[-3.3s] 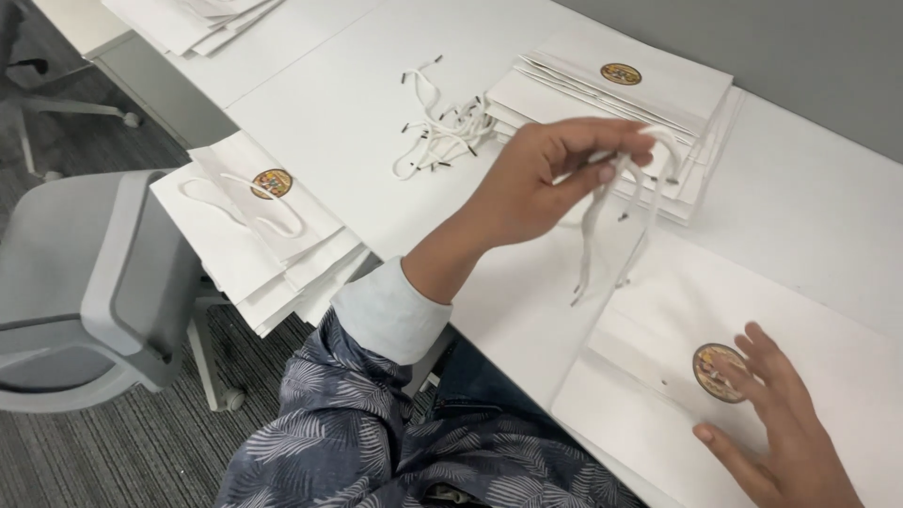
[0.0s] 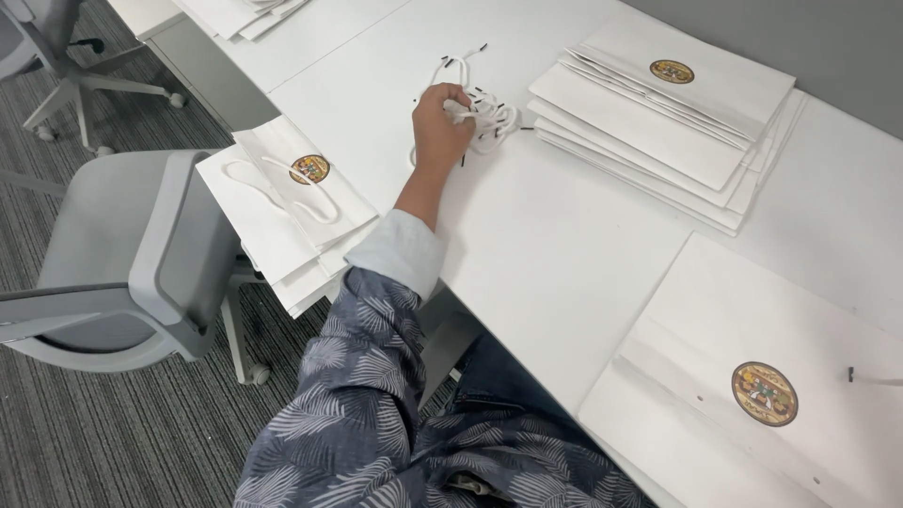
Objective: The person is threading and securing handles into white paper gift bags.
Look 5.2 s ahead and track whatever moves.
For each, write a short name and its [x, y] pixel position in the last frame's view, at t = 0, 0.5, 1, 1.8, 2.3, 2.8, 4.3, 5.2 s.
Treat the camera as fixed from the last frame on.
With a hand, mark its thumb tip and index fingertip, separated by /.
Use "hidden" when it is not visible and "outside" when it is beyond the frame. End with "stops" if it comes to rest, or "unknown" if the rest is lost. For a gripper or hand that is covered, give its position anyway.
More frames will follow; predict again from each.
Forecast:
white paper gift bag with round logo: [762, 388] [762, 388] [762, 388] [762, 388] [762, 388] [729, 428] [761, 415] [752, 404]
white cord handle with black tips: hidden hidden [874, 441] outside outside outside [899, 476] outside
white cord handle with black tips: hidden hidden [796, 444] [786, 333] [679, 297] hidden [640, 267] [640, 267]
tangled bunch of white cords: [477, 116] [467, 136] stops
left hand: [465, 122]/[459, 107] [491, 192]/[465, 162] [818, 441]/[869, 400] [762, 325]/[763, 320] [716, 282]/[724, 270] [675, 278]/[655, 250] [744, 375]/[752, 354] [737, 471]/[738, 466]

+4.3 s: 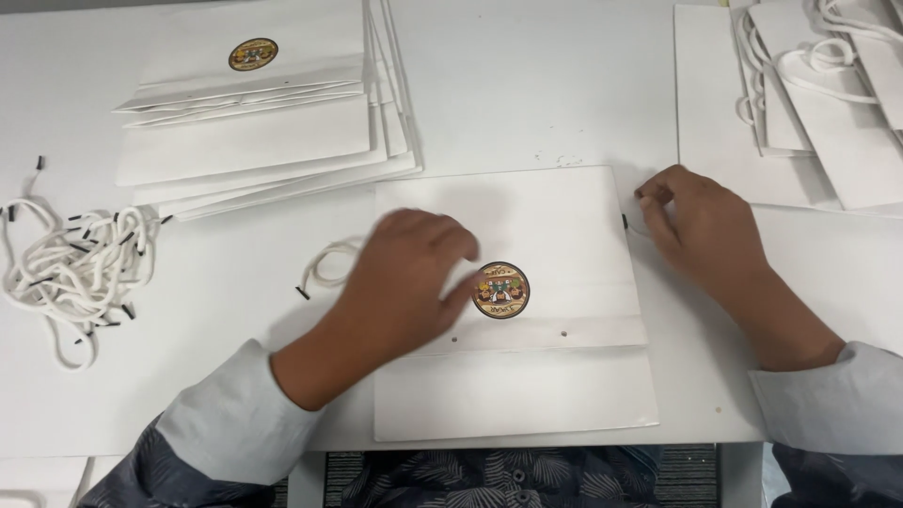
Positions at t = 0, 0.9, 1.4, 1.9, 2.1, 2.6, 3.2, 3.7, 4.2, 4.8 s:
white cord handle with black tips: [638, 231] [665, 255] [664, 254] [664, 257] [663, 255] [659, 254] [657, 255] [658, 267] [673, 287] [634, 309]
left hand: [478, 281]/[467, 261] [544, 344]/[541, 342] [538, 347]/[525, 347] [555, 343]/[545, 334] [566, 345]/[543, 333] [554, 340]/[542, 340] [544, 350]/[539, 348] [554, 336]/[535, 333] [522, 357]/[523, 347] [466, 352]/[457, 328]
right hand: [648, 200]/[653, 193] [599, 329]/[593, 321] [604, 339]/[590, 322] [603, 337]/[586, 304] [598, 332]/[591, 313] [596, 334]/[590, 323] [599, 340]/[593, 324] [630, 315]/[622, 315] [665, 217]/[696, 207] [613, 254]/[612, 238]

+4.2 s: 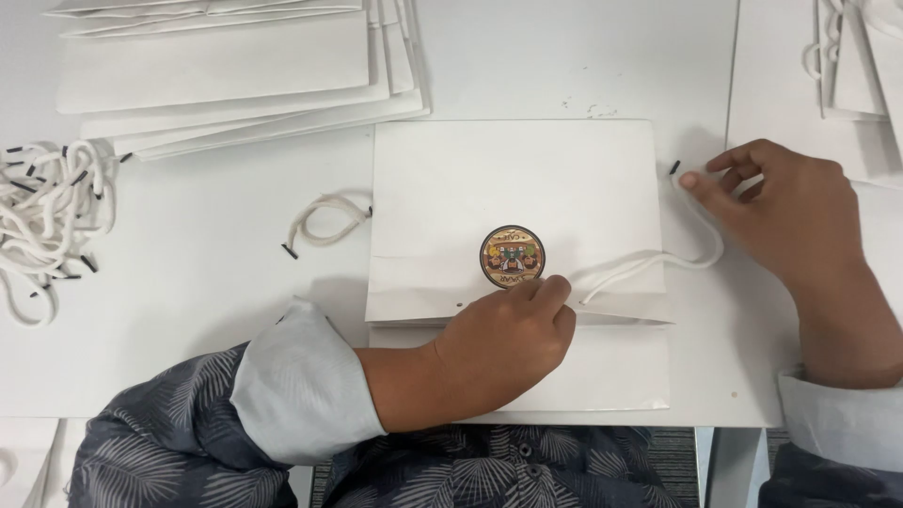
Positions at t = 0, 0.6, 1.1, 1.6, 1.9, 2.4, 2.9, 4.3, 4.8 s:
white paper gift bag with round logo: [516, 264] [519, 296] [511, 278] [506, 273] [510, 272] [502, 271] [517, 272] [494, 288] [494, 288]
white cord handle with black tips: [691, 261] [656, 295] [568, 287] [605, 257] [607, 260] [593, 255] [598, 256] [574, 230] [574, 230]
white cord handle with black tips: [326, 219] [326, 219] [326, 219] [326, 219] [326, 219] [326, 219] [326, 219] [331, 207] [348, 260]
left hand: [529, 337]/[532, 326] [470, 332]/[459, 305] [460, 327]/[463, 312] [477, 324]/[458, 328] [475, 311]/[470, 313] [474, 325]/[469, 314] [489, 321]/[479, 318] [352, 269]/[348, 210] [467, 393]/[488, 366]
right hand: [692, 184]/[727, 174] [641, 227]/[641, 208] [531, 305]/[521, 293] [519, 309]/[514, 299] [518, 313]/[505, 299] [519, 309]/[498, 289] [521, 313]/[504, 297] [655, 276]/[672, 217] [615, 351]/[592, 331]

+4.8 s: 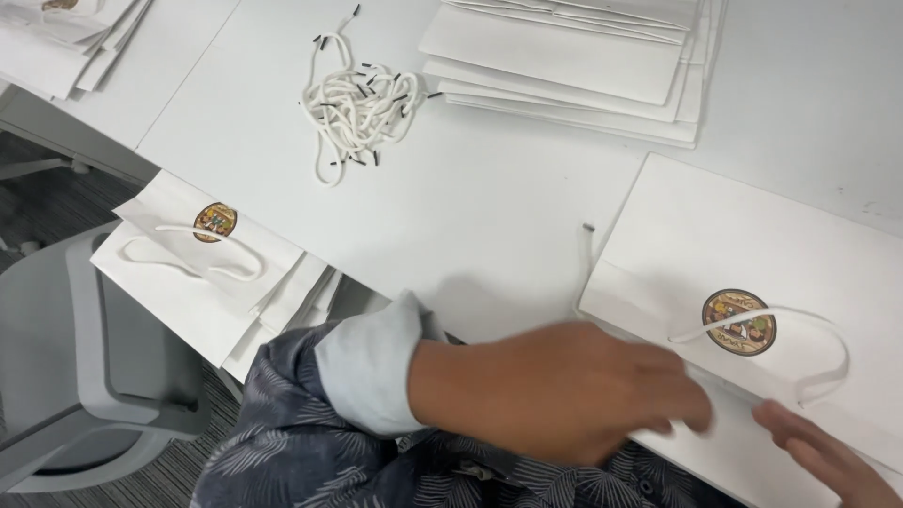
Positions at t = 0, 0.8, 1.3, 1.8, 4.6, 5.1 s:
white paper gift bag with round logo: [748, 332] [759, 324] [754, 337] [748, 351] hidden hidden
white cord handle with black tips: [588, 261] outside outside outside hidden hidden
tangled bunch of white cords: [358, 110] [358, 110] [358, 110] [358, 110] [360, 112] [347, 152]
left hand: [655, 431]/[694, 417] [774, 424]/[802, 405] [804, 429]/[826, 420] [787, 405]/[814, 406] [391, 148]/[329, 76] [327, 116]/[327, 103]
right hand: [787, 470]/[759, 434] outside outside/[897, 505] [840, 475]/[860, 465] unknown

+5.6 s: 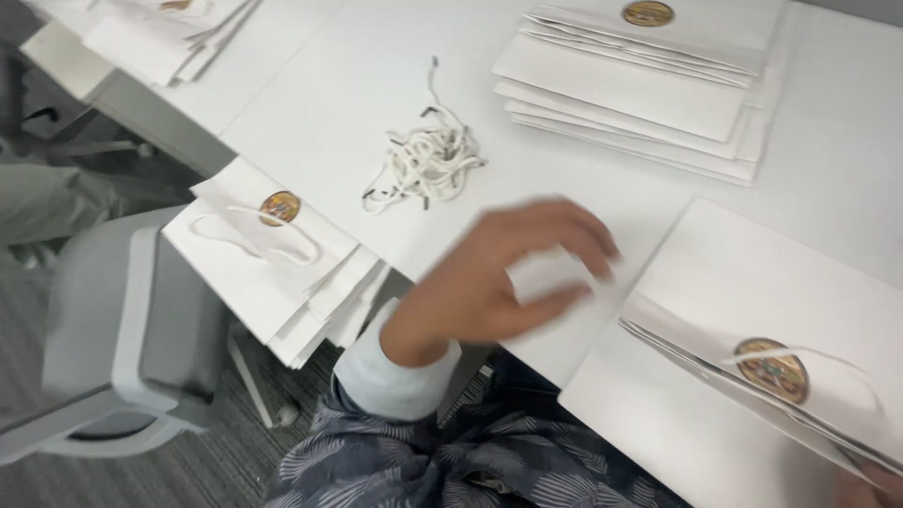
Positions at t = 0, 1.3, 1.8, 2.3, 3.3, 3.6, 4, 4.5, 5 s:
white paper gift bag with round logo: [755, 370] [765, 376] [765, 375] [773, 388] [758, 382] [766, 385] [760, 383] [755, 393] [752, 393]
white cord handle with black tips: hidden outside outside outside outside outside outside [768, 486] [755, 469]
left hand: [586, 295]/[599, 276] [780, 450]/[834, 428] [780, 456]/[845, 436] [764, 468]/[793, 453] [651, 387]/[666, 348] [662, 371]/[688, 361] [667, 383]/[689, 383] [667, 364]/[690, 381] [660, 365]/[690, 387]
right hand: [836, 449]/[846, 446] [823, 468]/[862, 468] [821, 469]/[859, 467] outside outside [728, 468]/[739, 454] [737, 476]/[756, 456] [711, 452]/[731, 443] [700, 418]/[712, 432]

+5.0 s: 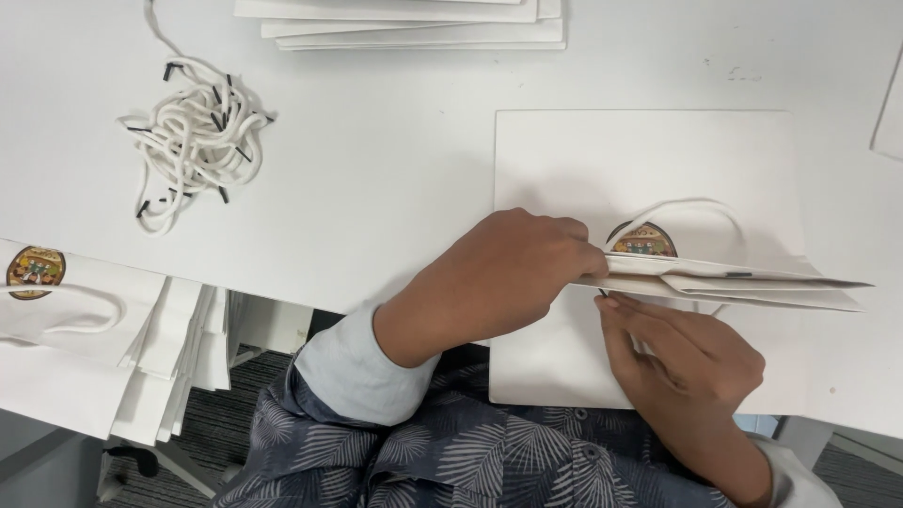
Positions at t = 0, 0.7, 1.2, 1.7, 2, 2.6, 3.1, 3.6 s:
white paper gift bag with round logo: [649, 261] [648, 252] [649, 243] [649, 243] [648, 246] [629, 253] [626, 255] [644, 273]
white cord handle with black tips: [691, 200] [691, 200] [691, 200] [691, 200] [691, 200] [691, 200] [691, 200] [731, 321]
white cord handle with black tips: [670, 332] [716, 349] [732, 368] [733, 371] [653, 355] [704, 365] [638, 330] [734, 336]
left hand: [556, 266]/[591, 277] [571, 293]/[576, 287] [567, 300]/[560, 293] [542, 308]/[543, 308] [542, 320]/[527, 313] [609, 304]/[639, 263] [594, 338]/[603, 269] [738, 362]/[720, 352]
right hand: [610, 303]/[623, 314] [603, 299]/[625, 293] [603, 309]/[619, 297] [607, 316]/[624, 297] [614, 337]/[631, 300] [723, 368]/[744, 354] [670, 321]/[683, 255] [746, 341]/[724, 322]

